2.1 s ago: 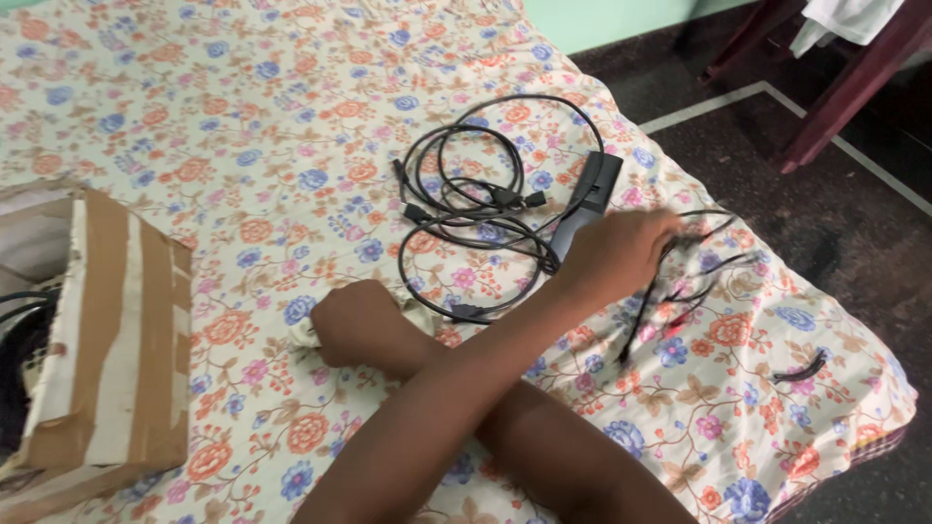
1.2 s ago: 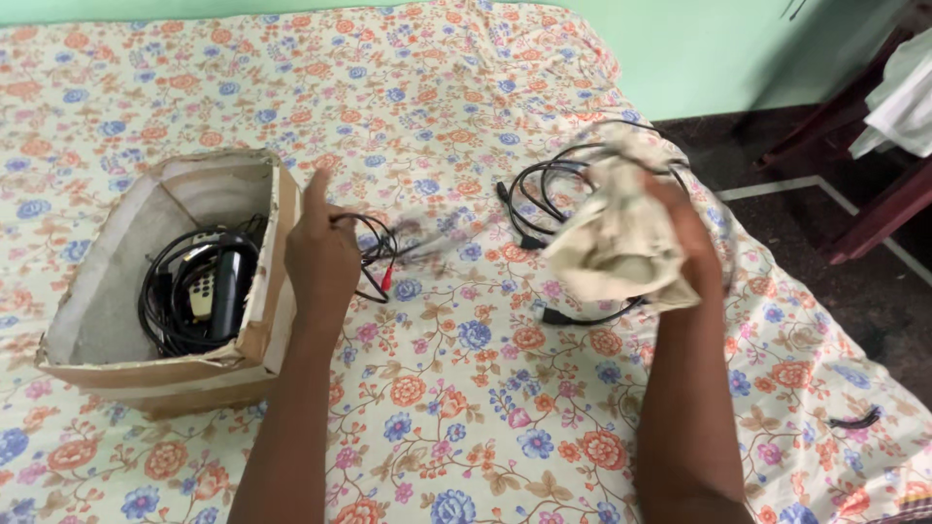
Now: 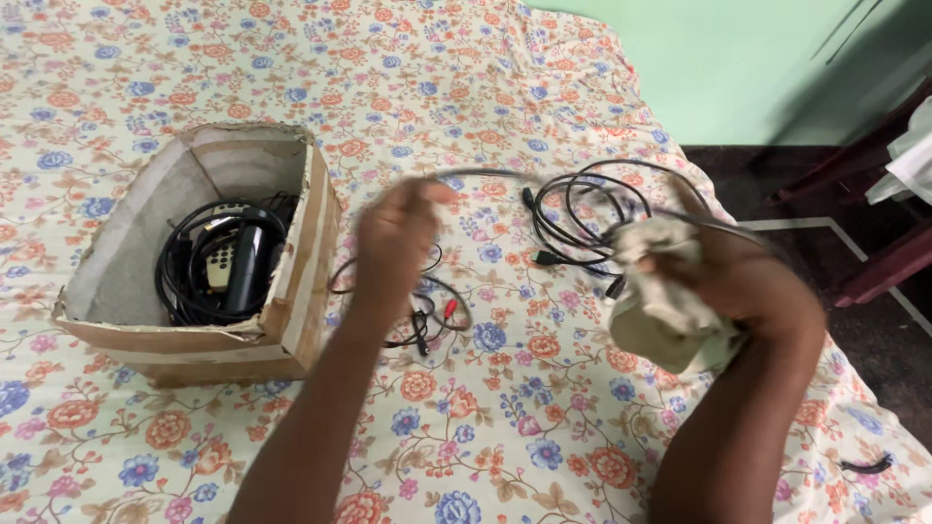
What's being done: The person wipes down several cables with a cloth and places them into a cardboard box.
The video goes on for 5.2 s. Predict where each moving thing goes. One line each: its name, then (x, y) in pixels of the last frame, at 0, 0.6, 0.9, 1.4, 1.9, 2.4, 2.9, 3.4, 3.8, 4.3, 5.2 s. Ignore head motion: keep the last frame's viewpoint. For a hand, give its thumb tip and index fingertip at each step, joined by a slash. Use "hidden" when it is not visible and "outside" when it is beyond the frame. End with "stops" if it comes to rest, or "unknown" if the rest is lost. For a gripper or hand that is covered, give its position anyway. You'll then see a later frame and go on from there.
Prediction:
pale green cloth: (664, 298) (815, 239) (857, 233) (798, 221) (619, 294) (687, 266) (695, 245) (680, 277) (724, 288) (856, 312) (611, 290)
thick black power cable: (582, 189) (616, 175) (512, 202) (539, 182) (547, 191) (545, 221) (572, 216) (580, 219) (681, 102) (731, 283) (731, 283)
left hand: (437, 199)/(456, 206) (389, 173)/(403, 190) (256, 141)/(296, 153) (327, 149)/(356, 159) (356, 162)/(389, 166) (447, 197)/(475, 190) (415, 219)/(409, 218) (401, 215)/(387, 214) (596, 92)/(597, 90) (380, 220)/(375, 198) (419, 275)/(392, 265)
right hand: (645, 266)/(665, 185) (806, 213)/(844, 129) (844, 183)/(880, 146) (809, 197)/(813, 191) (604, 249)/(605, 222) (732, 185)/(721, 190) (719, 187)/(717, 193) (696, 214)/(700, 220) (727, 230)/(744, 215) (775, 256)/(782, 237) (597, 212)/(611, 180)

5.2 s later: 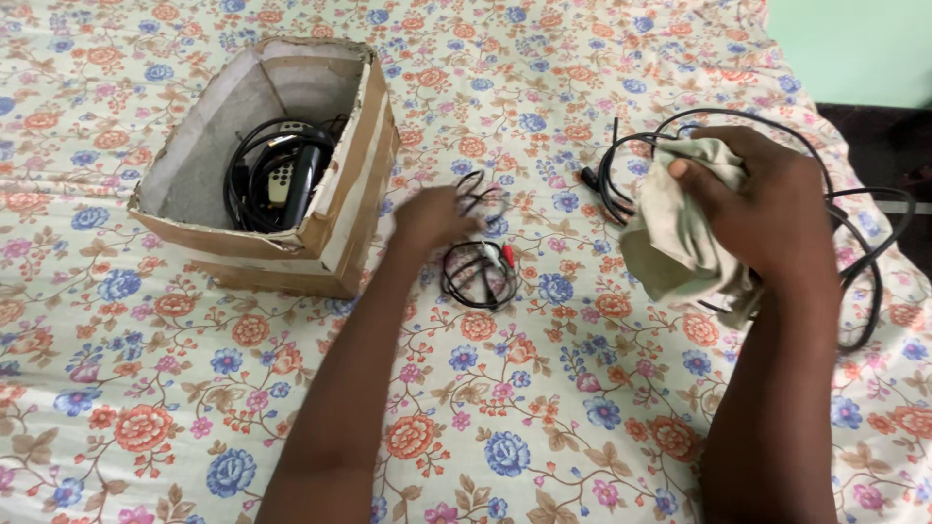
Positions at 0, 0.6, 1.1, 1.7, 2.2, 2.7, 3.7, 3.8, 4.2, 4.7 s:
pale green cloth: (681, 233) (594, 279) (601, 268) (601, 268) (601, 268) (601, 268) (601, 268) (601, 268) (586, 264) (577, 198)
thin black cable with red and white plugs: (478, 250) (503, 255) (540, 196) (504, 135) (506, 156) (528, 190) (464, 206) (457, 206) (482, 169) (437, 209)
left hand: (476, 228)/(451, 215) (510, 251)/(493, 237) (533, 159)/(548, 161) (381, 95)/(409, 103) (454, 116)/(480, 125) (489, 123)/(520, 139) (573, 203)/(585, 187) (577, 209)/(585, 182) (454, 111)/(475, 112) (537, 210)/(549, 211)
right hand: (676, 168)/(699, 134) (561, 245)/(584, 218) (579, 198)/(588, 147) (876, 144)/(881, 125) (675, 153)/(668, 132) (573, 202)/(556, 189) (595, 205)/(571, 168) (586, 207)/(576, 160) (590, 266)/(559, 233) (578, 214)/(586, 161)

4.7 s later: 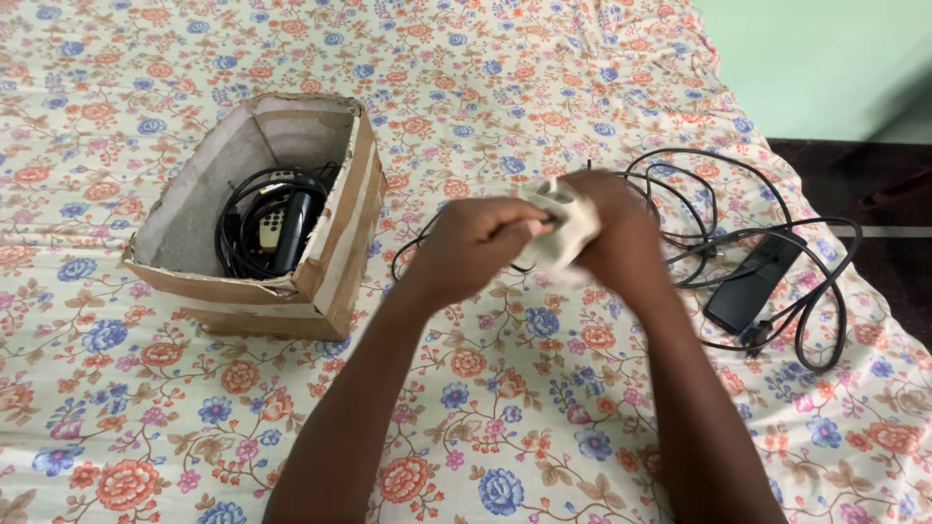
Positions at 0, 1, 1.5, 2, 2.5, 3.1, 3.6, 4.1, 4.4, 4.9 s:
pale green cloth: (558, 226) (561, 369) stops
thin black cable with red and white plugs: (422, 245) (498, 184) (563, 228) (560, 220) (534, 235) (572, 223) (535, 208) (482, 203) (542, 189) (500, 192)
left hand: (521, 237)/(533, 238) (349, 121)/(374, 113) (550, 221)/(541, 189) (538, 227)/(553, 215) (519, 205)/(506, 195) (557, 230)/(535, 225) (504, 184)/(498, 194) (416, 152)/(383, 124) (502, 186)/(548, 205) (446, 162)/(466, 159)
right hand: (561, 240)/(565, 189) (583, 222)/(575, 214) (579, 230)/(568, 222) (583, 221)/(570, 216) (568, 244)/(557, 239) (603, 193)/(595, 210) (694, 149)/(681, 163) outside/(929, 175) (702, 157)/(703, 164) (546, 335)/(525, 250)

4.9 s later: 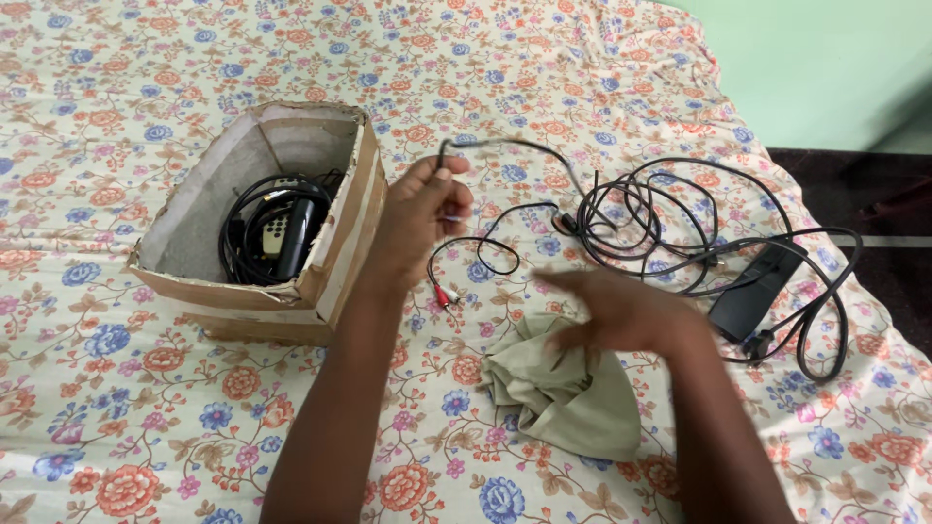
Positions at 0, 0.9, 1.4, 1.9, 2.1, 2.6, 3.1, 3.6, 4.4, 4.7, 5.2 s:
pale green cloth: (564, 386) (556, 381) (516, 261) (562, 225) (498, 259) (591, 231) (634, 213) (558, 251) (602, 219) (684, 195) (648, 221)
thin black cable with red and white plugs: (502, 204) (501, 209) (595, 206) (471, 196) (487, 181) (508, 184) (541, 237) (495, 313) (508, 216) (508, 275) (495, 327)
left hand: (451, 174)/(470, 171) (451, 180)/(463, 185) (520, 255)/(527, 250) (427, 192)/(436, 194) (439, 190)/(451, 190) (468, 213)/(478, 204) (508, 263)/(518, 267) (548, 229)/(541, 219) (522, 215)/(544, 211) (525, 205)/(474, 130) (539, 222)/(546, 217)
right hand: (547, 344)/(528, 260) (534, 334)/(510, 309) (528, 269)/(523, 205) (589, 234)/(590, 186) (514, 308)/(497, 251) (590, 242)/(591, 210) (653, 220)/(670, 189) (583, 244)/(587, 210) (610, 221)/(631, 193) (674, 189)/(705, 162) (659, 218)/(685, 185)

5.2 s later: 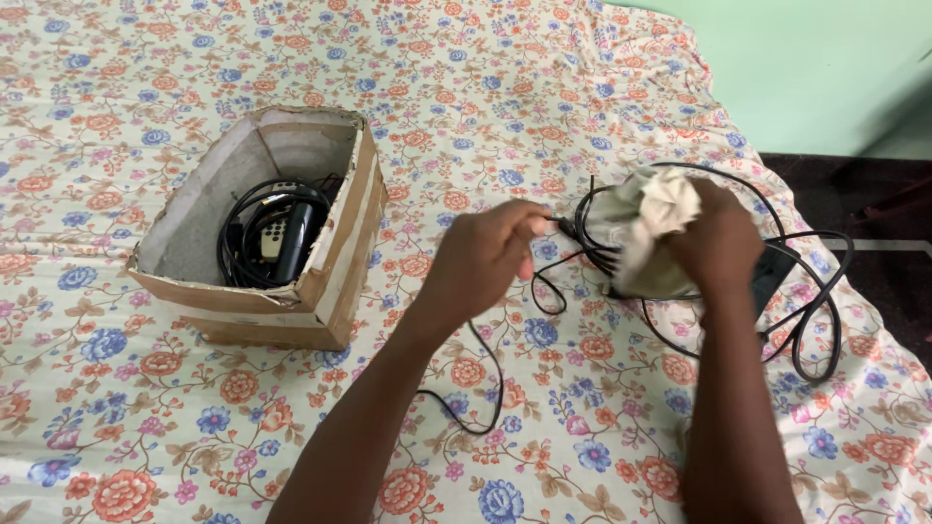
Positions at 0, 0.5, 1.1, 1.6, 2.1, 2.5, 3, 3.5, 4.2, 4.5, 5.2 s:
pale green cloth: (648, 221) (534, 253) (743, 163) (549, 303) (506, 223) (695, 189) (628, 194) (562, 221) (543, 279) (685, 207) (644, 258)
thin black cable with red and white plugs: (495, 327) (493, 355) (428, 354) (422, 350) (447, 355) (427, 320) (455, 298) (408, 315) (419, 325) (475, 282) (484, 307)
left hand: (540, 222)/(547, 217) (518, 205)/(523, 211) (479, 216)/(491, 191) (473, 230)/(470, 235) (543, 239)/(541, 240) (475, 191)/(480, 193) (468, 197)/(482, 204) (561, 255)/(559, 230) (557, 242)/(548, 240) (496, 198)/(498, 207) (510, 212)/(509, 226)
right hand: (658, 218)/(684, 185) (542, 251)/(560, 199) (772, 156)/(788, 141) (567, 275)/(567, 255) (533, 263)/(531, 201) (695, 201)/(713, 174) (634, 199)/(656, 172) (566, 230)/(587, 191) (556, 280)/(552, 204) (682, 192)/(712, 162) (644, 243)/(661, 208)

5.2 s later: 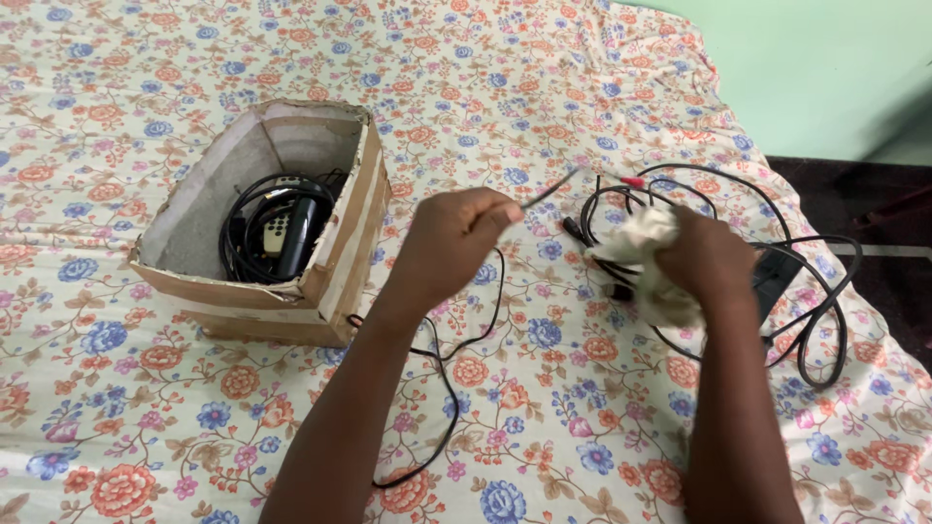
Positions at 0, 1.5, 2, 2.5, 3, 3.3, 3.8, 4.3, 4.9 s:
pale green cloth: (648, 259) (592, 274) stops
thin black cable with red and white plugs: (488, 306) (453, 373) (452, 363) (651, 148) (528, 232) (501, 215) (503, 212) (620, 186) (604, 284)
left hand: (516, 211)/(514, 225) (530, 206)/(528, 201) (491, 171)/(485, 169) (522, 272)/(511, 255) (534, 330)/(543, 283) (548, 354)/(539, 332) (513, 312)/(509, 305) (560, 244)/(563, 260) (571, 257)/(587, 220)
right hand: (648, 244)/(665, 209) (598, 207)/(596, 198) (464, 320)/(446, 297) (742, 172)/(748, 160) (639, 227)/(643, 213) (538, 270)/(512, 252) (530, 256)/(523, 251) (704, 167)/(702, 168) (617, 266)/(613, 256)

